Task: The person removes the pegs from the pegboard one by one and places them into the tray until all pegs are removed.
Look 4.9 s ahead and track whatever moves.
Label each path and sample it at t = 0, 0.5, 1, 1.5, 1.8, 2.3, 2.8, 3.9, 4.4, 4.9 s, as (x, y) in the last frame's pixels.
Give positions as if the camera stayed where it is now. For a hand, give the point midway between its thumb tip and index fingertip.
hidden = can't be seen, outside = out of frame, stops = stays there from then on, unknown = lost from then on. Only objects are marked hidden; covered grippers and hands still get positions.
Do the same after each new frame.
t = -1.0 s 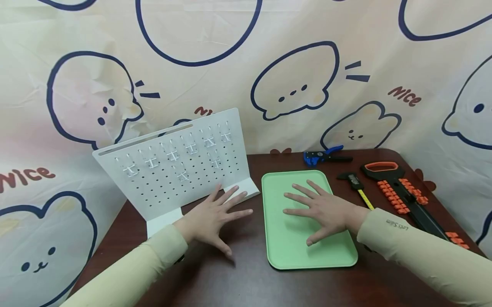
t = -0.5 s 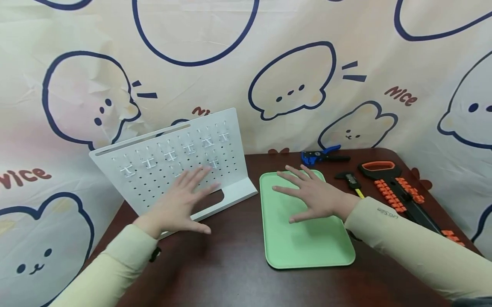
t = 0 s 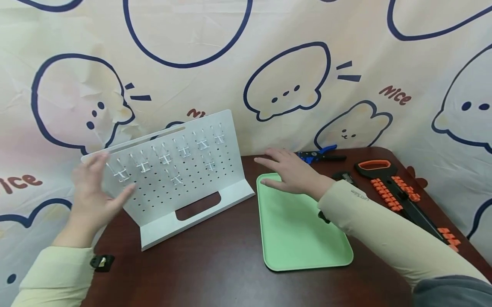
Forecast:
white pegboard hook: (219, 137) (219, 137) (219, 137) (219, 137) (218, 137) (218, 136) (256, 139) (274, 181) (270, 182) (269, 181)
left hand: (118, 168) (81, 170) (95, 178) (97, 184) stops
right hand: (254, 172) (235, 145) (221, 135) (213, 140) (213, 140) (213, 139) (251, 148) (270, 186) (265, 186) (262, 168)

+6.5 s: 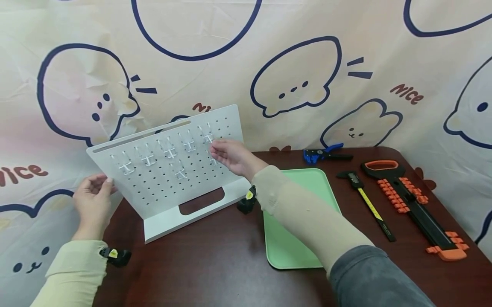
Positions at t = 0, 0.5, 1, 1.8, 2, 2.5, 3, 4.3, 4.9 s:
white pegboard hook: (209, 138) (241, 135) (278, 155) (288, 174) (286, 175) stops
right hand: (206, 143) (239, 147) (279, 164) (288, 180) (286, 181) (283, 185) (280, 172) (195, 147) (177, 149)

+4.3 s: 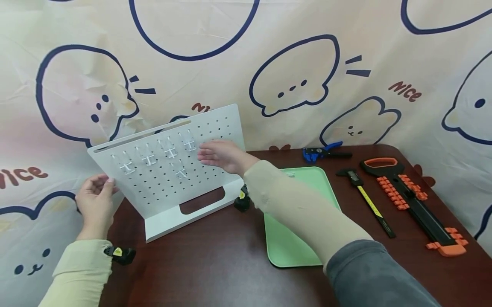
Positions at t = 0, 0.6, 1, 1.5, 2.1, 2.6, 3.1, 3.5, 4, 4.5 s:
white pegboard hook: (189, 144) (187, 144) (185, 147) (186, 143) (189, 142) (208, 140) (254, 144) (284, 149) (301, 166) (297, 171)
right hand: (195, 147) (177, 149) (186, 153) (174, 150) (179, 150) (203, 151) (251, 154) (282, 159) (299, 174) (295, 177)

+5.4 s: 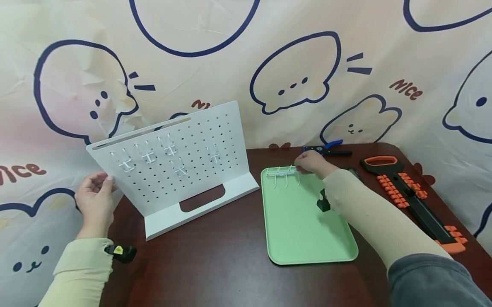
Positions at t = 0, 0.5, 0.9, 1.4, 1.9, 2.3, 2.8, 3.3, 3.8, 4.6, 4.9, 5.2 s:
white pegboard hook: (171, 148) (171, 148) (171, 148) (171, 148) (171, 148) (182, 150) (235, 155) (279, 157) (305, 158) (309, 168) stops
right hand: (290, 165) (237, 151) (194, 149) (172, 152) (164, 155) (183, 159) (235, 162) (277, 164) (302, 166) (306, 174) stops

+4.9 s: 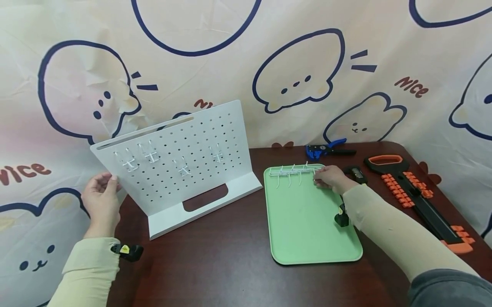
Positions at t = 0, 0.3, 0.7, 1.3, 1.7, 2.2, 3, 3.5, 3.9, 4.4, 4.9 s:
white pegboard hook: (151, 155) (151, 155) (151, 155) (151, 155) (151, 155) (151, 155) (150, 156) (162, 152) (216, 140) (270, 152) (288, 178)
right hand: (309, 176) (310, 176) (313, 170) (252, 148) (205, 144) (171, 144) (141, 163) (164, 164) (214, 153) (268, 164) (283, 187)

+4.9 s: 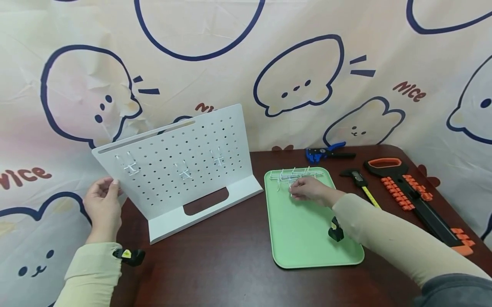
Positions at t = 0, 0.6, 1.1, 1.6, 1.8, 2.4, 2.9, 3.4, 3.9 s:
white pegboard hook: (289, 182) (287, 193) stops
right hand: (284, 190) (284, 201) (284, 204) (267, 177) (249, 163) (181, 152) (146, 162) (132, 170) (130, 168)

